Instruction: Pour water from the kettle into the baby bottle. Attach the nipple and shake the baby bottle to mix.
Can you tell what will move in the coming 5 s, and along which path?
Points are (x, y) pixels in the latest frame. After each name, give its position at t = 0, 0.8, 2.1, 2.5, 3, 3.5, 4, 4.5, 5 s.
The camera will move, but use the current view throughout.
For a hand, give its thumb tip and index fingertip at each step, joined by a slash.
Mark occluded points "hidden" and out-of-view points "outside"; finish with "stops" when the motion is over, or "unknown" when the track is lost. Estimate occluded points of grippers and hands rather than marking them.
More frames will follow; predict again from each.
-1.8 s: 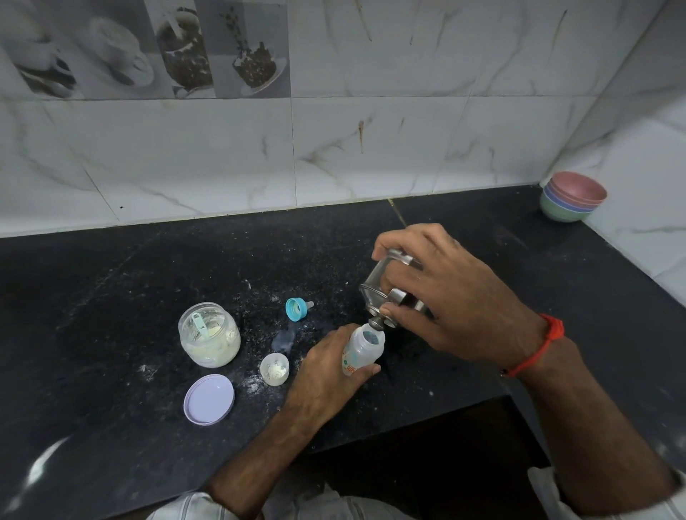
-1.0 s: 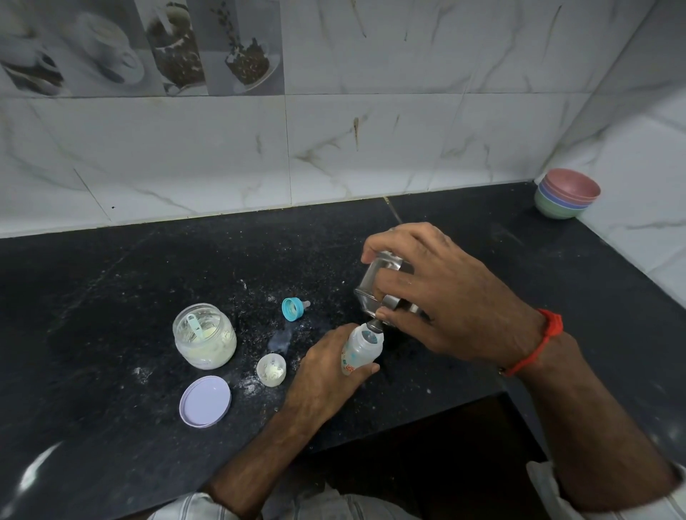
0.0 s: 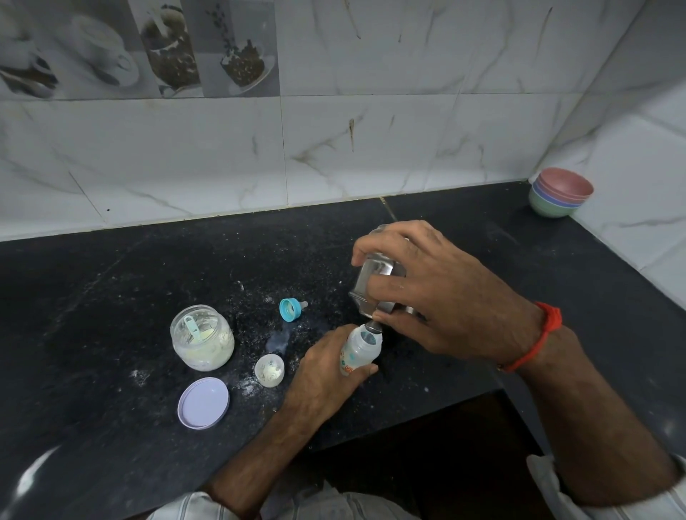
small steel and glass kettle: (378, 286) (401, 299) (412, 321) stops
translucent baby bottle: (360, 348) (354, 345) (321, 354) (342, 352) (355, 359) (354, 367) (360, 335) (360, 311) (367, 300)
bottle nipple with blue ring: (292, 309) (292, 309) (292, 309) (292, 309) (292, 309) (298, 304) (346, 293) (355, 259) (355, 236)
left hand: (376, 366)/(358, 324) (374, 363)/(354, 321) (340, 368)/(319, 331) (303, 365)/(275, 332) (291, 354)/(274, 330) (294, 314)/(294, 296) (359, 305)/(351, 295) (353, 277)/(351, 237) (382, 241)/(376, 239)
right hand: (380, 317)/(376, 301) (392, 301)/(401, 294) (331, 387)/(341, 327) (321, 376)/(339, 335) (335, 373)/(352, 336) (335, 382)/(350, 347) (339, 344)/(352, 310) (342, 303)/(343, 278) (346, 283)/(346, 277)

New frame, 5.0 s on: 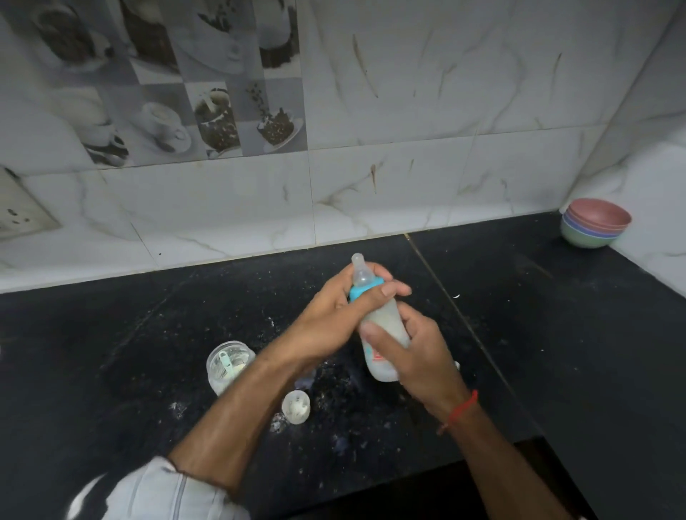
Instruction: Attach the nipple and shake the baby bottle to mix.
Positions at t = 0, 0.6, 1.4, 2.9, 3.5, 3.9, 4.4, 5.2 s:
translucent baby bottle: (384, 339) (376, 347) (368, 359) (368, 343) (385, 363) (390, 377) (382, 354) (366, 360)
bottle nipple with blue ring: (366, 282) (353, 293) (350, 300) (384, 291) (418, 317) (410, 327) (408, 317) (400, 340)
left hand: (395, 283)/(391, 281) (391, 309)/(395, 311) (393, 289)/(387, 310) (391, 380)/(380, 331) (405, 400)/(399, 357) (417, 425)/(412, 396) (406, 380)/(392, 340) (388, 393)/(388, 359)
right hand: (363, 323)/(363, 317) (345, 344)/(357, 309) (342, 356)/(341, 327) (364, 328)/(365, 298) (376, 319)/(375, 332) (378, 353)/(348, 298) (400, 340)/(391, 309) (405, 357)/(376, 331)

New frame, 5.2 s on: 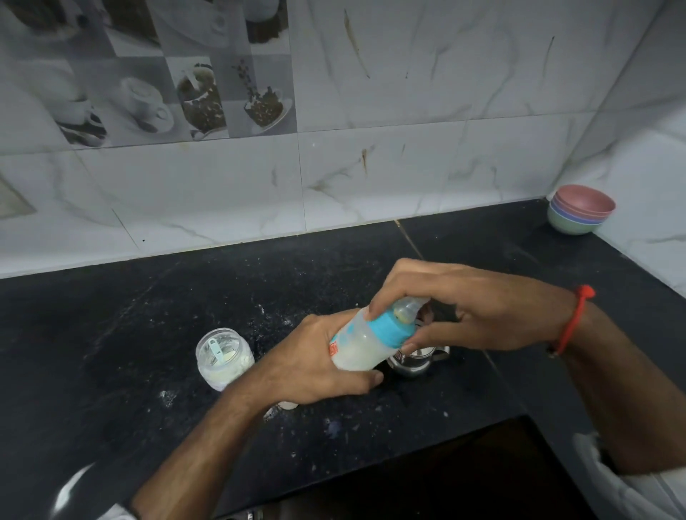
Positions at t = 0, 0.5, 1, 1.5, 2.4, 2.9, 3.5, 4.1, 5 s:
translucent baby bottle: (360, 343) (375, 344) (372, 340) (367, 338) (362, 327) (359, 333) (356, 324) stops
bottle nipple with blue ring: (397, 322) (403, 301) (398, 304) (385, 297) (379, 285) (373, 287) (370, 275) (362, 278) (368, 279)
left hand: (382, 376)/(382, 342) (400, 375)/(392, 342) (403, 365)/(384, 334) (402, 360)/(383, 325) (401, 346)/(379, 320) (397, 351)/(378, 324) (396, 340)/(373, 317) (394, 333)/(368, 299) (394, 333)/(369, 307)
right hand: (400, 339)/(370, 314) (401, 321)/(383, 291) (412, 319)/(374, 294) (368, 315)/(365, 267) (384, 300)/(371, 259) (381, 304)/(370, 258) (375, 286)/(373, 256) (364, 294)/(374, 252) (369, 294)/(368, 259)

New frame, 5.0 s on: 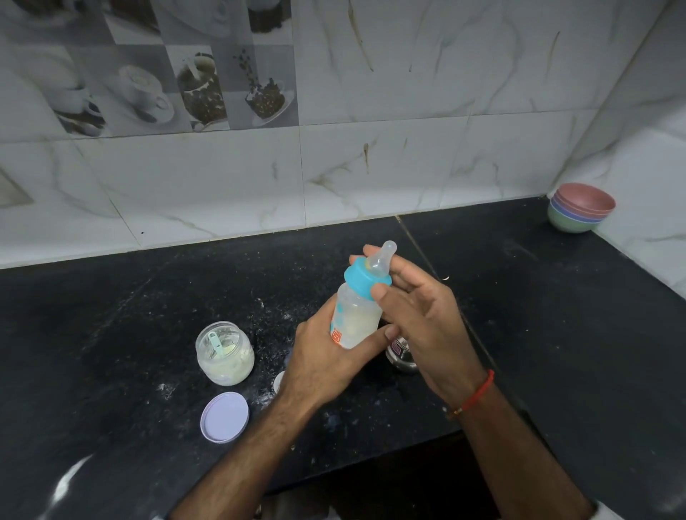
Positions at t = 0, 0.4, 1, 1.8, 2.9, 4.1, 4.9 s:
translucent baby bottle: (355, 317) (353, 321) (355, 322) (356, 326) (356, 324) (356, 323) (326, 303)
bottle nipple with blue ring: (371, 273) (369, 277) (368, 278) (378, 285) (370, 282) (370, 281) (331, 263)
left hand: (396, 328)/(372, 302) (396, 332)/(370, 301) (396, 334)/(371, 301) (392, 337)/(364, 307) (394, 337)/(374, 314) (391, 341)/(380, 318) (364, 307)/(340, 300)
right hand: (372, 289)/(371, 253) (370, 293)/(370, 259) (371, 305)/(387, 260) (357, 310)/(380, 254) (364, 308)/(376, 259) (367, 305)/(374, 236) (418, 266)/(403, 261)

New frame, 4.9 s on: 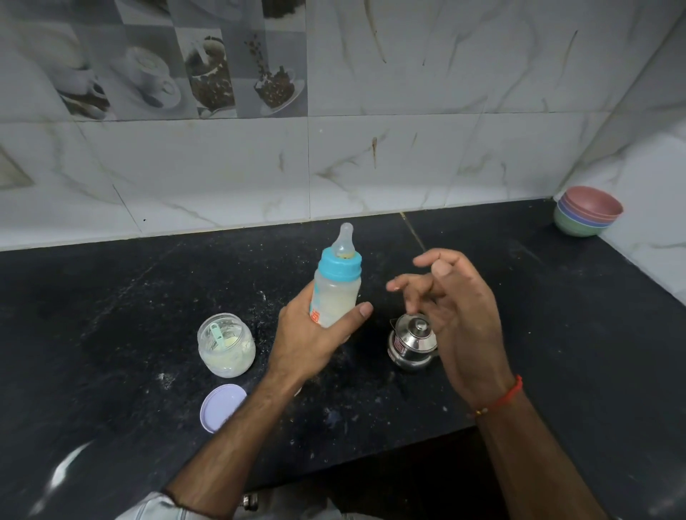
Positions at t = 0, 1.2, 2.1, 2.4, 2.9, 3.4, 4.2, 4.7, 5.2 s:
translucent baby bottle: (334, 299) (358, 304) (362, 314) (354, 322) (363, 317) (370, 327) (366, 323) (387, 316) (407, 277)
bottle nipple with blue ring: (341, 258) (390, 267) (396, 282) (375, 289) (397, 277) (374, 291) (380, 285) (399, 286) (456, 273)
left hand: (373, 305)/(348, 296) (388, 320)/(374, 286) (388, 327)/(366, 291) (392, 352)/(367, 304) (342, 292)/(339, 263) (319, 277)/(316, 259) (327, 288)/(319, 264) (333, 289)/(325, 266) (342, 295)/(336, 274)
right hand: (432, 265)/(415, 260) (340, 262)/(345, 277) (350, 264)/(358, 278) (353, 312)/(382, 236) (381, 289)/(404, 250) (353, 326)/(367, 257) (354, 325)/(379, 251) (372, 309)/(406, 253) (396, 291)/(457, 241)

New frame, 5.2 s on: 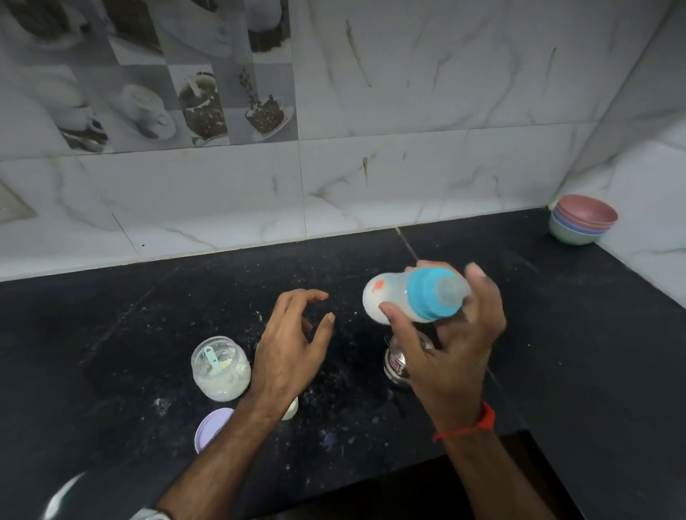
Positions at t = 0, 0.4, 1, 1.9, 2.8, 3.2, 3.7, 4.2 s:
translucent baby bottle: (389, 297) (382, 335) (377, 337) (385, 320) (381, 308) (371, 323) (381, 295) (386, 309)
bottle nipple with blue ring: (437, 292) (398, 306) (399, 310) (425, 302) (417, 281) (397, 293) (426, 278) (419, 279)
right hand: (381, 311)/(435, 260) (367, 329)/(405, 273) (364, 335)/(409, 275) (379, 323)/(449, 273) (380, 305)/(437, 252) (365, 317)/(405, 262) (377, 302)/(434, 251) (385, 302)/(435, 247)

